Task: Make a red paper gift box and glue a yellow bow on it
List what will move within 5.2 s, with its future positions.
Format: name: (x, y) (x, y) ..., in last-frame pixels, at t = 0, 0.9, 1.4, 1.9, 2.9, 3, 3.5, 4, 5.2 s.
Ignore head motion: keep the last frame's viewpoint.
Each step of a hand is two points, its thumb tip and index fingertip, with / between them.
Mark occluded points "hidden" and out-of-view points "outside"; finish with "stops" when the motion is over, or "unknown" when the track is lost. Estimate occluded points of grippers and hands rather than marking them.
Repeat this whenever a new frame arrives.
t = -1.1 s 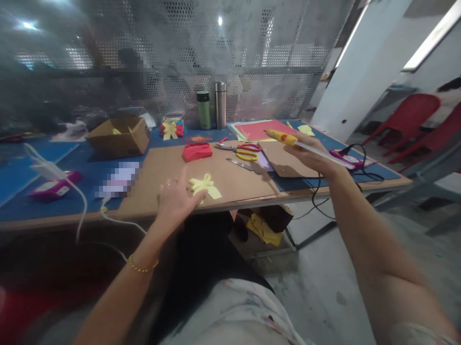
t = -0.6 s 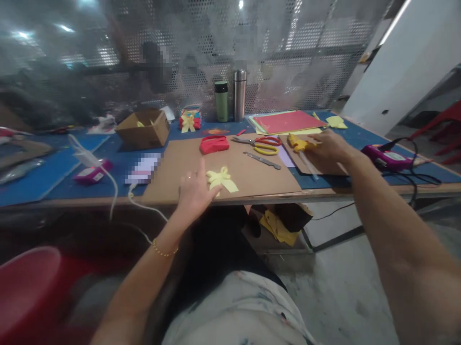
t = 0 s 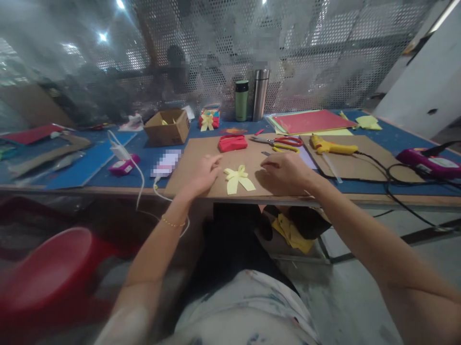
yellow paper bow: (238, 177) (242, 161) (242, 160) (242, 160) (243, 160) (244, 160) (234, 149) (234, 149) (213, 130)
left hand: (219, 169)/(224, 160) (237, 155)/(233, 161) (241, 152)/(238, 153) (235, 158)/(231, 159) (237, 161)/(239, 160) (236, 160)/(237, 160) (228, 151)/(228, 147) (228, 150)/(227, 147) (209, 134)/(207, 130)
right hand: (264, 166)/(260, 169) (251, 149)/(242, 150) (253, 148)/(244, 147) (253, 149)/(246, 148) (252, 149)/(247, 148) (252, 150)/(247, 148) (299, 115)/(292, 122) unknown

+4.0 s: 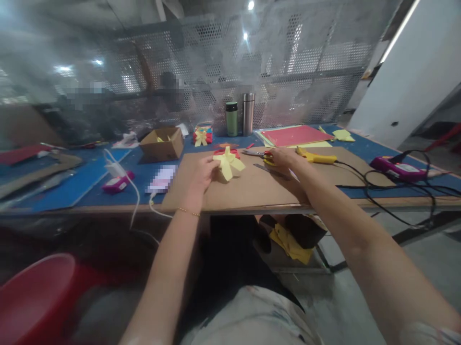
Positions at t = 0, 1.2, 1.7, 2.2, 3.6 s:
yellow paper bow: (228, 162) (208, 146) (216, 155) (218, 157) (218, 159)
yellow-handled scissors: hidden (263, 163) (260, 170) stops
left hand: (222, 163)/(221, 161) (204, 149)/(202, 146) (211, 156)/(209, 154) (213, 159)/(213, 156) (213, 160)/(213, 158)

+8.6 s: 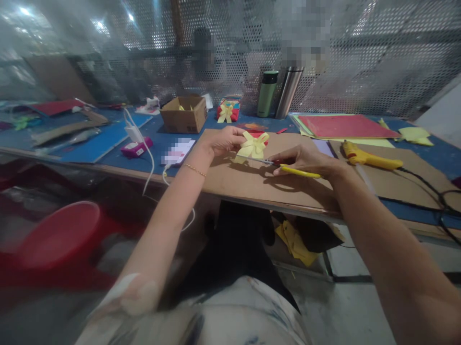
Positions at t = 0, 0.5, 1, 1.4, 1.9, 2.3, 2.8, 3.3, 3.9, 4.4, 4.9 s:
yellow paper bow: (254, 147) (246, 136) (242, 135) (239, 134) (234, 130) (231, 126) (233, 125) (229, 129) (244, 148) (248, 160) (246, 160)
yellow-handled scissors: (285, 169) (284, 168) (293, 159) (293, 157) (288, 158) (283, 151) (293, 160) stops
red paper gift box: (259, 138) (259, 138) (259, 138) (259, 138) (259, 138) (259, 138) (259, 138) (259, 138) (259, 138) (259, 138) (252, 130)
small yellow paper scrap: hidden (234, 161) (234, 161) (234, 161) (234, 161) (234, 161) (233, 159) (216, 122) (200, 85) hidden hidden
left hand: (249, 148)/(247, 145) (241, 140)/(240, 137) unknown
right hand: (270, 177)/(264, 169) (270, 177)/(267, 171) (275, 162)/(277, 163) (284, 153)/(285, 152) (289, 154)/(289, 154) (278, 153)/(276, 156) (234, 163)/(235, 168) (232, 126)/(232, 131) (203, 89)/(200, 93) (256, 126)/(256, 131) (278, 121)/(271, 129)

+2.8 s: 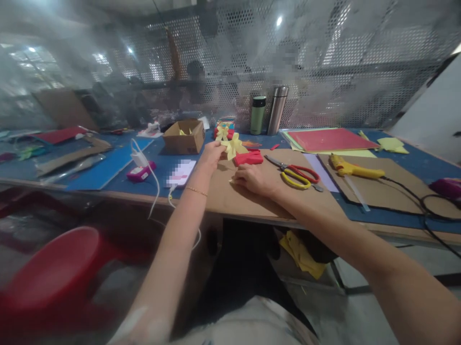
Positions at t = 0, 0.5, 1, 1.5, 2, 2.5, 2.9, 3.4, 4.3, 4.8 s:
yellow paper bow: (233, 147) (229, 150) (244, 166) (249, 178) stops
red paper gift box: (249, 158) (249, 158) (249, 158) (249, 158) (250, 153) (248, 155) (248, 147) (254, 145) (258, 145) (264, 145)
small yellow paper scrap: (234, 177) (217, 144) (200, 113) hidden hidden hidden hidden hidden hidden hidden
left hand: (229, 150)/(230, 146) (228, 149)/(228, 150) (236, 166)/(241, 166) (244, 175)/(245, 173) (240, 156)/(239, 155) (241, 166)/(246, 159) (241, 155)/(242, 143) (244, 153)/(247, 141) (245, 149)/(246, 138) (249, 151)/(250, 139)
right hand: (236, 180)/(236, 184) (232, 148)/(232, 153) (203, 115)/(200, 118) (253, 145)/(253, 149) (272, 141)/(267, 148) (259, 161)/(254, 162) (261, 151)/(260, 143) (264, 148)/(272, 145) (259, 150)/(261, 146) (253, 152)/(255, 150)

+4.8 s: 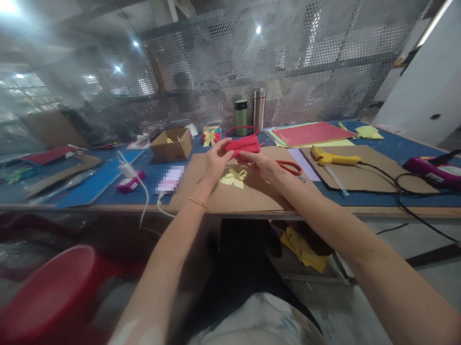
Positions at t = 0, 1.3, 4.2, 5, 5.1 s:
yellow hot glue gun: (330, 157) (330, 157) (252, 158) stops
red paper gift box: (242, 145) (240, 147) (230, 154) (234, 156) (234, 156)
left hand: (232, 152)/(232, 141) (234, 156)/(232, 140) (221, 145)/(222, 147) (227, 148)/(229, 150) (227, 147)/(229, 150)
right hand: (235, 152)/(237, 151) (239, 149)/(243, 148) (251, 169)/(255, 173) (250, 169)/(258, 173) (251, 170)/(259, 173)

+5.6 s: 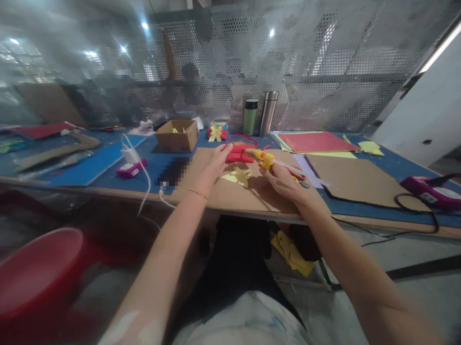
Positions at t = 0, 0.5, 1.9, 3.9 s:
red paper gift box: (240, 154) (239, 154) (239, 154) (234, 147)
left hand: (234, 144)/(236, 147) (234, 144)/(236, 147) (235, 143)/(235, 147) (223, 138)/(225, 139)

